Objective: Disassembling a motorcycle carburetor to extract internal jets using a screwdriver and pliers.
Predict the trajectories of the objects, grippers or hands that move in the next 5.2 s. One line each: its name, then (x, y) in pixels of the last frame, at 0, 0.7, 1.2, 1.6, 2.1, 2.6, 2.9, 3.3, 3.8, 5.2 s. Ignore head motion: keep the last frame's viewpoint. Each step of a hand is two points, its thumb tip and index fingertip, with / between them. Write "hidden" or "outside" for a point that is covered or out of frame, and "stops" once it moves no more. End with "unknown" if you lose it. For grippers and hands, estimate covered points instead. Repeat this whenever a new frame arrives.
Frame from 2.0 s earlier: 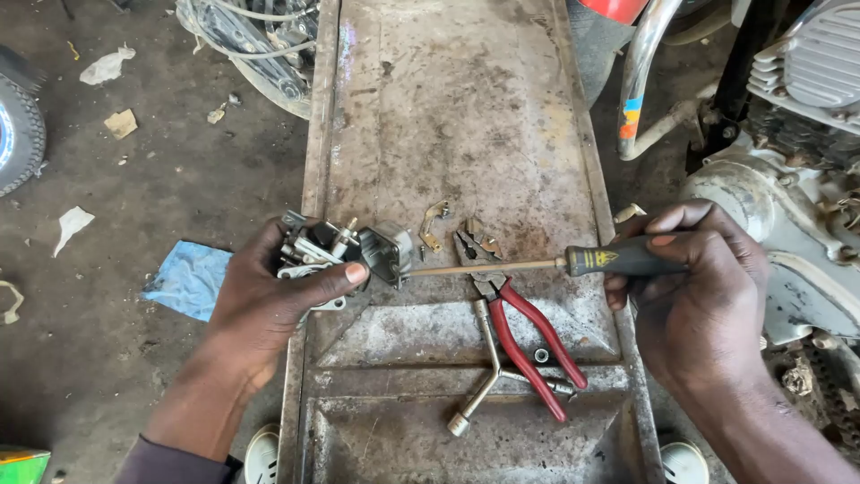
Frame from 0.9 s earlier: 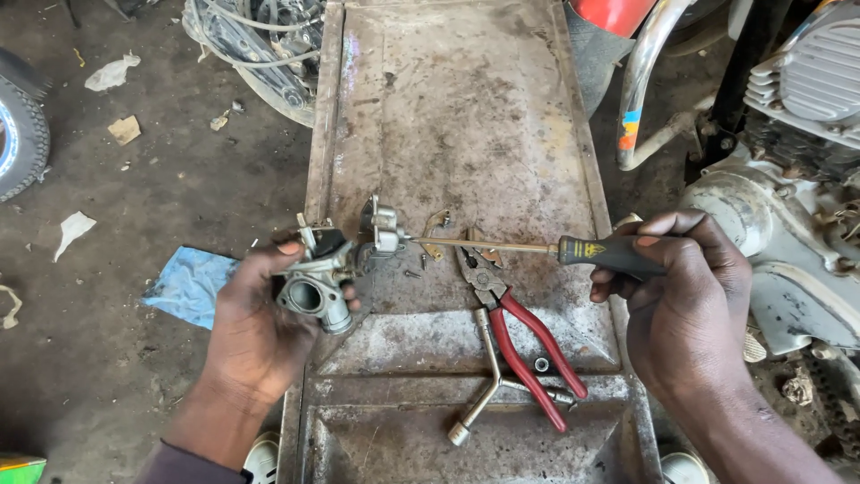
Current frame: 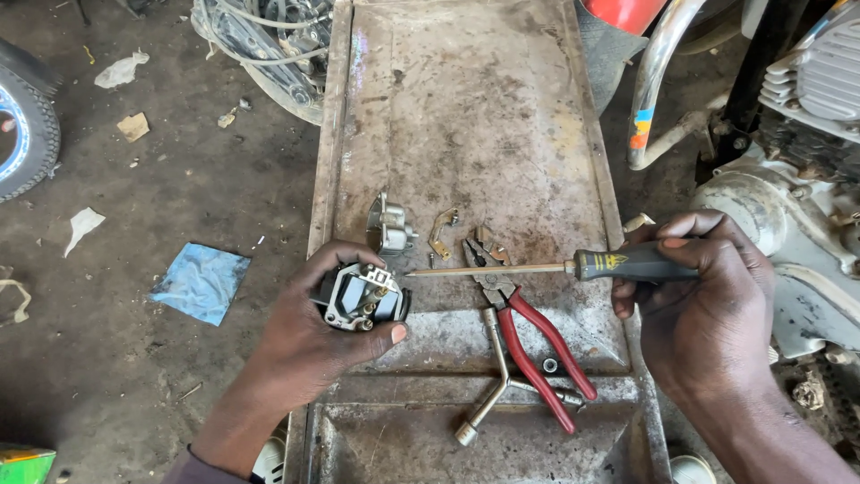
metal carburetor body: (363, 297) (369, 299) (394, 315) (406, 317) (413, 328) (419, 337) (420, 340) (420, 341) (422, 342) (419, 332)
black-handled screwdriver: (571, 266) (488, 338) (458, 346) (462, 330) (467, 320) stops
black carburetor float: (365, 292) (372, 293) (395, 308) (407, 311) (414, 319) (418, 328) (419, 331) (421, 333) (423, 336) (489, 249)
left hand: (403, 334)/(382, 274) (413, 333)/(390, 269) (443, 350)/(413, 287) (453, 355)/(424, 293) (459, 372)/(434, 298) (464, 390)/(441, 296) (463, 392)/(443, 302) (466, 397)/(445, 304) (464, 398)/(445, 298) (459, 385)/(439, 299)
right hand: (668, 253)/(671, 242) (523, 286)/(534, 280) (483, 303)/(506, 285) (486, 319)/(487, 283) (449, 336)/(454, 293) (448, 338)/(441, 305) (450, 337)/(445, 313) (451, 323)/(444, 315) (451, 323)/(448, 323) (524, 252)/(519, 242)

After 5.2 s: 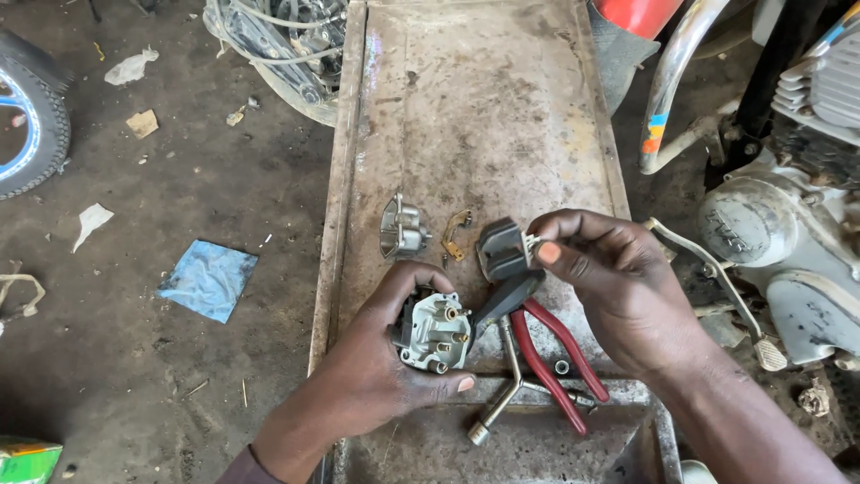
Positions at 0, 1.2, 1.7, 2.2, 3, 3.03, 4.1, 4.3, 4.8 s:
metal carburetor body: (434, 331) (434, 329) (432, 325) (427, 319) (419, 307) stops
black-handled screwdriver: (478, 320) (478, 320) (478, 320) (477, 337) (421, 383) (421, 382) (415, 386) stops
black carburetor float: (505, 250) (499, 201) stops
left hand: (473, 384)/(454, 298) (470, 376)/(452, 298) (469, 371)/(447, 296) (466, 362)/(437, 295) (464, 349)/(433, 276) (464, 351)/(433, 276) (456, 345)/(437, 285) stops
right hand: (539, 253)/(535, 243) (516, 229)/(507, 222) (555, 259)/(544, 240) (548, 330)/(504, 291) (501, 399)/(485, 362) (501, 400)/(485, 362) (512, 325)/(542, 307) (505, 342)/(546, 311) (525, 346)/(539, 309)

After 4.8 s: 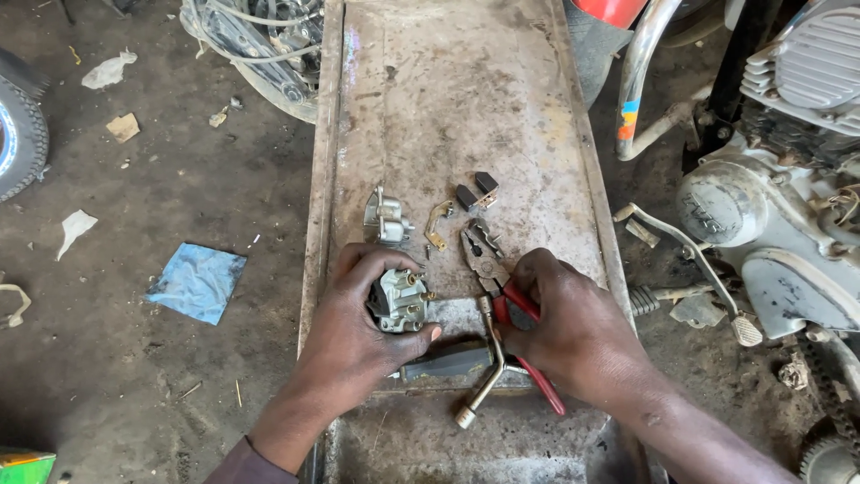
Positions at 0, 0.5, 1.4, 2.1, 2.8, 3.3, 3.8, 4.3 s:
metal carburetor body: (399, 300) (403, 304) (375, 285) (325, 259) (331, 265) (335, 271) (328, 266) (318, 235)
red-handled pliers: (512, 298) (513, 301) (499, 283) (474, 317) (430, 365) (433, 362) (422, 365) (423, 348)
left hand: (440, 334)/(419, 275) (437, 337)/(423, 279) (408, 324)/(378, 251) (364, 297)/(328, 227) (354, 314)/(354, 242) (358, 310)/(367, 249) (340, 304)/(355, 232) (327, 283)/(324, 192)
right hand: (506, 331)/(519, 295) (528, 335)/(528, 309) (489, 302)/(488, 297) (475, 366)/(490, 355) (515, 443)/(450, 411) (491, 421)/(454, 385) (455, 434)/(416, 397) (461, 423)/(408, 379)

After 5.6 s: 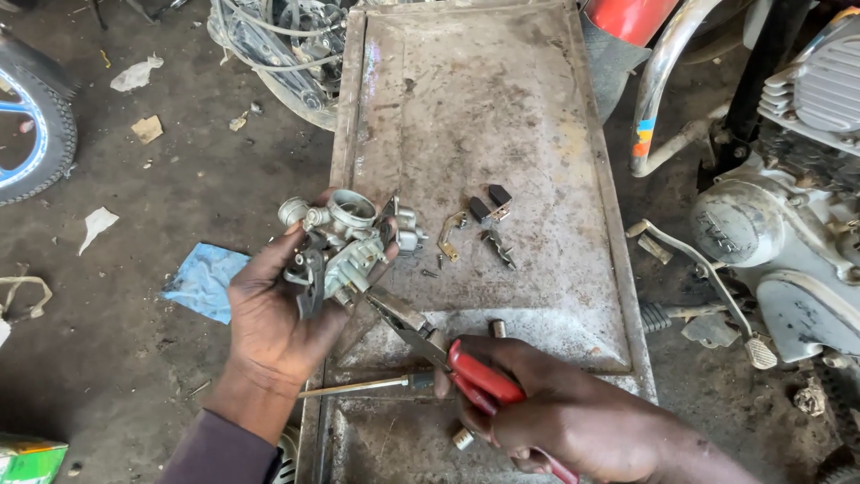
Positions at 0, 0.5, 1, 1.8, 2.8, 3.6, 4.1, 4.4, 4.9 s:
left hand: (296, 232)/(334, 201) (290, 226)/(356, 216) (312, 234)/(351, 228) (327, 235)/(346, 227) (302, 228)/(342, 226) (313, 235)/(339, 225) (322, 235)/(340, 234) (322, 236)/(350, 227) (317, 235)/(339, 222)
right hand: (501, 438)/(435, 374) (489, 448)/(422, 404) (477, 443)/(415, 401) (480, 425)/(437, 386) (492, 434)/(436, 417) (480, 415)/(423, 373) (480, 413)/(470, 380) (502, 430)/(437, 386) (483, 420)/(443, 371)

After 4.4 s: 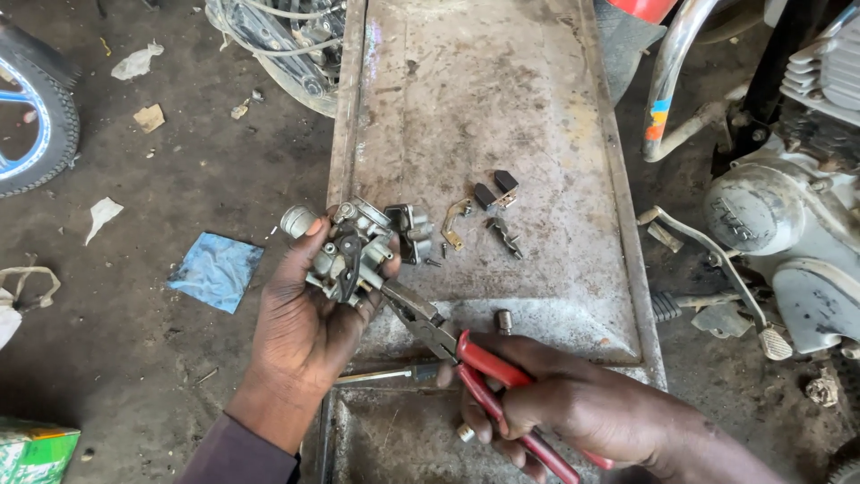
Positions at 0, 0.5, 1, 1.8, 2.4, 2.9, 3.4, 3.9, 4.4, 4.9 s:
right hand: (509, 426)/(442, 380) (489, 415)/(447, 364) (474, 413)/(458, 354) (481, 413)/(447, 361) (489, 417)/(452, 378) (481, 431)/(438, 359) (504, 442)/(436, 401) (491, 449)/(435, 399) (489, 418)/(467, 391) (504, 444)/(452, 404)

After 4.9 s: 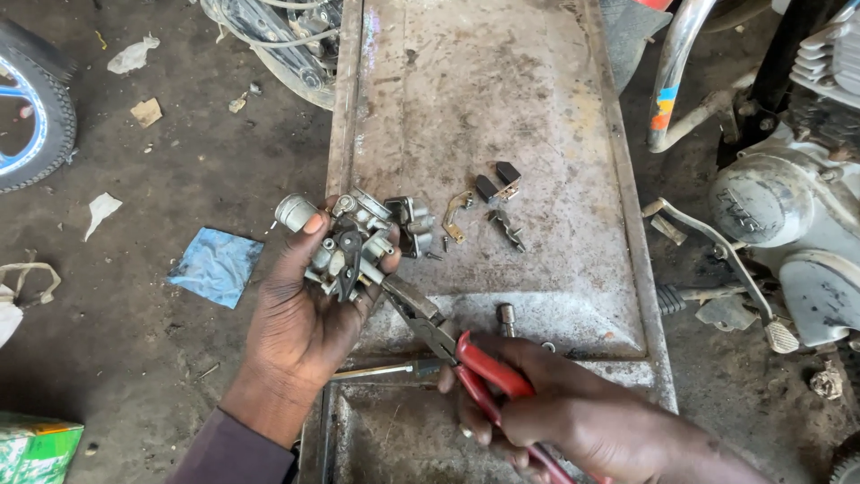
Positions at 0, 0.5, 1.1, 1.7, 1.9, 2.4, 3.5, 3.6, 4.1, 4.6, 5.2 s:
left hand: (321, 218)/(347, 204) (323, 220)/(346, 204) (317, 221)/(339, 210) stops
right hand: (506, 440)/(453, 400) (531, 420)/(440, 387) (508, 431)/(440, 382) (502, 428)/(461, 424) (503, 435)/(428, 391) (509, 421)/(466, 341) (475, 407)/(472, 330) (474, 412)/(463, 332) (506, 429)/(431, 391) (511, 431)/(432, 394) (502, 435)/(437, 393)

